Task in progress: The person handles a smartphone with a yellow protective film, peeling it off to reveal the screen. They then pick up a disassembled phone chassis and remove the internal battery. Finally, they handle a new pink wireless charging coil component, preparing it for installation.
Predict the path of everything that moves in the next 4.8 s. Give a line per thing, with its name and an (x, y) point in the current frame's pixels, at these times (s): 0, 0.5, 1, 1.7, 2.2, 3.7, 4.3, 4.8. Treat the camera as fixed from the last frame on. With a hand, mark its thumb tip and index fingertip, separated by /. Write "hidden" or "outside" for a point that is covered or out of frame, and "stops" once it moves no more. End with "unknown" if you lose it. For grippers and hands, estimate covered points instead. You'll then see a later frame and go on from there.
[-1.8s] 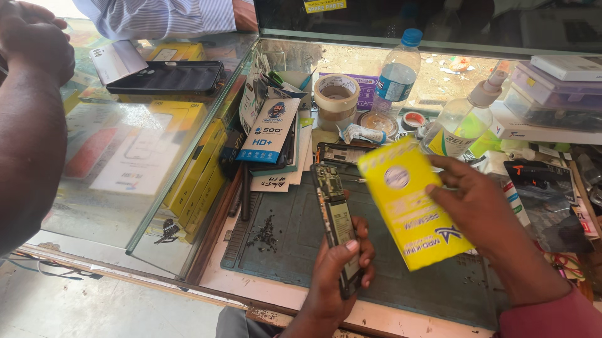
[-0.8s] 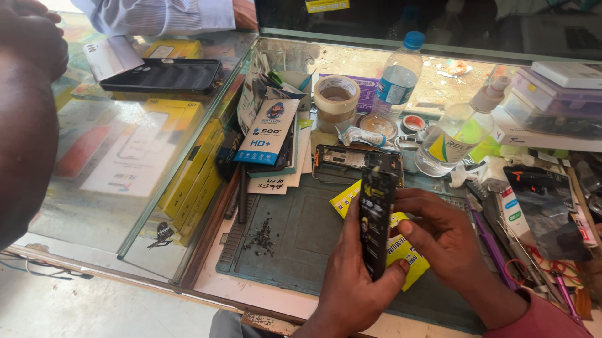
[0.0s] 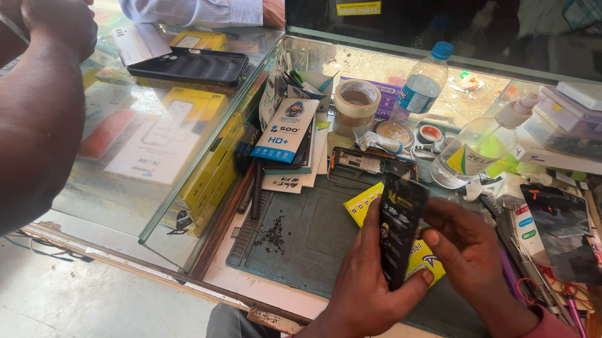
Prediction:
opened phone chassis: (401, 231) (374, 245) (386, 254) stops
white phone battery: hidden (376, 259) (388, 271) (387, 273) (391, 276) (390, 270) stops
left hand: (423, 275)/(372, 198) (358, 250)/(400, 254) (364, 252)/(408, 269) (364, 257)/(409, 273) (376, 260)/(412, 280) (370, 245)/(412, 250) (382, 251)/(416, 251) (378, 248)/(411, 256)
right hand: (429, 234)/(426, 200) (414, 234)/(416, 215) (411, 235)/(411, 224) (412, 234)/(412, 228) (412, 235)/(410, 228) (409, 226)/(418, 227) (420, 230)/(415, 236) (434, 226)/(423, 229)

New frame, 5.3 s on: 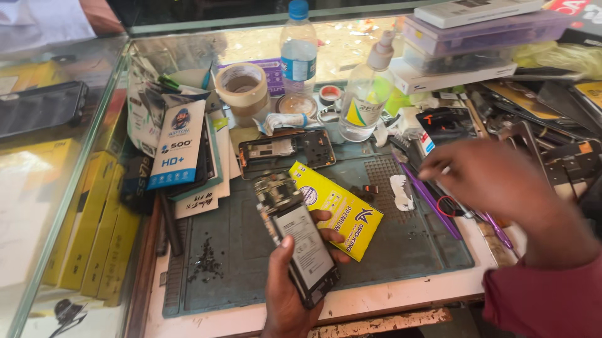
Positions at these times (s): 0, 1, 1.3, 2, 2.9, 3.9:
yellow printed card: (337, 210) (238, 124) (181, 147) stops
opened phone chassis: (297, 238) (251, 262) (253, 257) (292, 237) (296, 248) (292, 247)
white phone battery: (306, 246) (265, 269) (266, 264) (301, 247) (301, 257) (299, 256)
small black and yellow phone speaker module: (402, 192) (402, 192) (402, 192) (402, 192) (419, 177) (403, 196)
left hand: (285, 235)/(314, 209) (240, 269)/(260, 224) (241, 265)/(264, 225) (274, 236)/(303, 206) (257, 238)/(306, 210) (261, 240)/(301, 210)
right hand: (422, 176)/(426, 169) (253, 158)/(267, 115) (220, 136)/(229, 111) (450, 208)/(439, 196) (426, 184)/(428, 178) (484, 216)/(491, 208)

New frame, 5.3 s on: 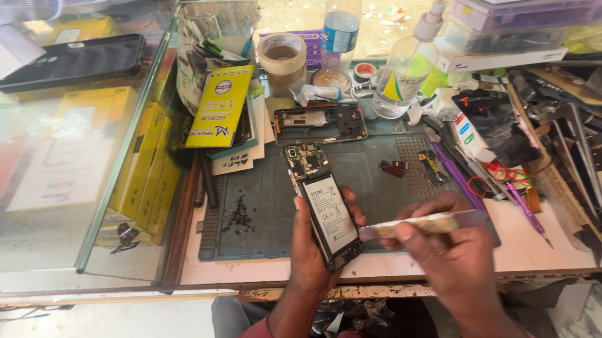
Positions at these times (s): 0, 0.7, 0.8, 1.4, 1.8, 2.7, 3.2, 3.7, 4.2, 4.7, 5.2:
opened phone chassis: (323, 206) (322, 208) (321, 204) (315, 200) (311, 200) (313, 200) (315, 209) (322, 204) (316, 210) (319, 211) (320, 212)
white phone battery: (331, 214) (332, 214) (331, 213) (327, 209) (326, 210) (330, 209) (330, 213) (340, 212) (340, 208) (375, 185) (490, 176)
pry knife with taped handle: (423, 225) (386, 249) (369, 273) (363, 276) (340, 286) (345, 283) (469, 291) (390, 259) (392, 276) (464, 210) (592, 223)
left hand: (293, 200)/(338, 180) (300, 206)/(344, 195) (301, 208)/(344, 195) (304, 207)/(339, 196) (306, 207)/(337, 194) (304, 208)/(338, 194) (311, 207)/(339, 195) (324, 210)/(346, 197) (313, 209)/(345, 194) (308, 212)/(342, 192) (309, 209)/(339, 188)
right hand: (406, 233)/(415, 219) (355, 252)/(373, 240) (345, 262)/(372, 250) (339, 272)/(358, 261) (338, 286)/(344, 277) (346, 283)/(356, 284) (413, 260)/(402, 246) (360, 258)/(366, 224) (371, 259)/(372, 235) (414, 205)/(414, 201) (548, 208)/(540, 206)

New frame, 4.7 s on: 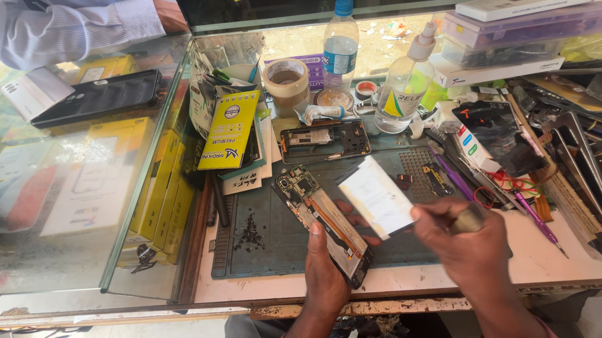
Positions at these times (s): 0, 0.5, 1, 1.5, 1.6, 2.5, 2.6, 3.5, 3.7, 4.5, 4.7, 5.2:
white phone battery: (377, 197) (492, 184) (494, 167) (403, 148) (408, 141) (410, 145) (410, 144) (410, 141) (412, 144) (408, 144) (407, 146) (412, 149)
pry knife with taped handle: (466, 221) (599, 230) outside (470, 112) (479, 108) (461, 111) (457, 111) (449, 117) (454, 123) (445, 139) (443, 144) (481, 148)
right hand: (416, 216)/(417, 212) (553, 216)/(546, 214) (548, 161)/(543, 164) (441, 126)/(436, 132) (450, 122)/(443, 129) (440, 127)/(435, 129) (436, 126)/(431, 127) (429, 138)/(426, 122) (435, 138)/(434, 127) (429, 156)/(431, 144) (428, 161)/(430, 150) (467, 158)/(463, 142)

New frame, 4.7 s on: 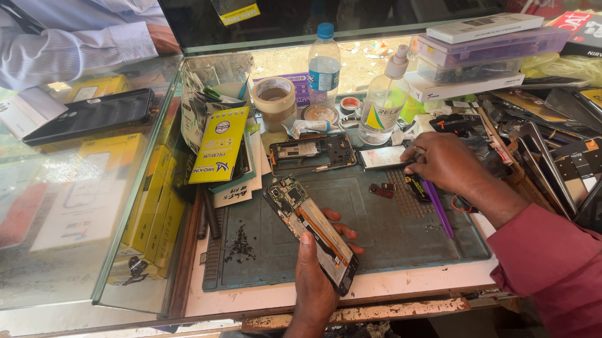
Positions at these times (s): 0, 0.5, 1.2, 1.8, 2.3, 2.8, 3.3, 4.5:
opened phone chassis: (311, 233) (309, 235) (310, 232) (306, 234) (317, 235) (331, 237) (334, 241) (338, 238)
pry knife with taped handle: (419, 155) (451, 157) (468, 168) (485, 200) (491, 237) (500, 232) stops
flat purple pry tool: (437, 205) (437, 205) (460, 184) (446, 169) (465, 181) stops
left hand: (303, 232)/(330, 212) (300, 230)/(331, 214) (301, 232)/(329, 212) (295, 232)/(323, 210) (290, 231)/(324, 203) (310, 241)/(358, 239) (317, 243)/(359, 240) (352, 261)/(344, 212)
right hand: (407, 171)/(409, 160) (442, 167)/(438, 153) (450, 186)/(467, 186) (484, 215)/(477, 183) (474, 236)/(476, 214) (343, 220)/(340, 211) (342, 216)/(338, 203) (349, 227)/(345, 213)

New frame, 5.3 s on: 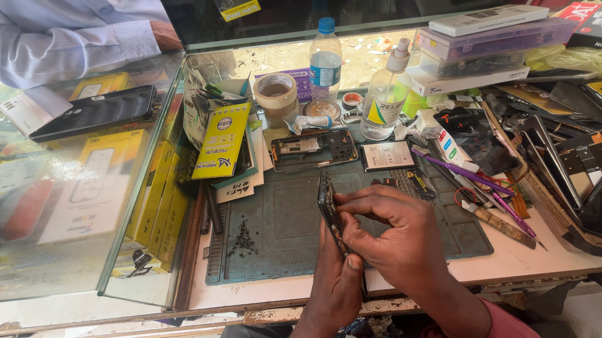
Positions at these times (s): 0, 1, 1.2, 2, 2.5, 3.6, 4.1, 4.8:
opened phone chassis: (337, 230) (326, 229) (329, 229) (359, 218) (359, 214) (373, 199) (380, 195) (394, 192)
replacement phone screen panel: (330, 221) hidden hidden hidden (366, 223) (381, 215) (382, 212) (395, 223)
left hand: (351, 252)/(345, 206) (307, 232)/(349, 212) (301, 232)/(351, 211) (332, 220)/(337, 192) (351, 205)/(325, 172) (392, 185)/(352, 149) (403, 186)/(357, 145) (426, 187)/(372, 136)
right hand: (346, 221)/(341, 206) (380, 233)/(375, 218) (382, 254)/(379, 241) (396, 256)/(381, 242) (387, 263)/(386, 234) (389, 224)/(372, 206) (386, 224)/(371, 209) (399, 237)/(379, 211)

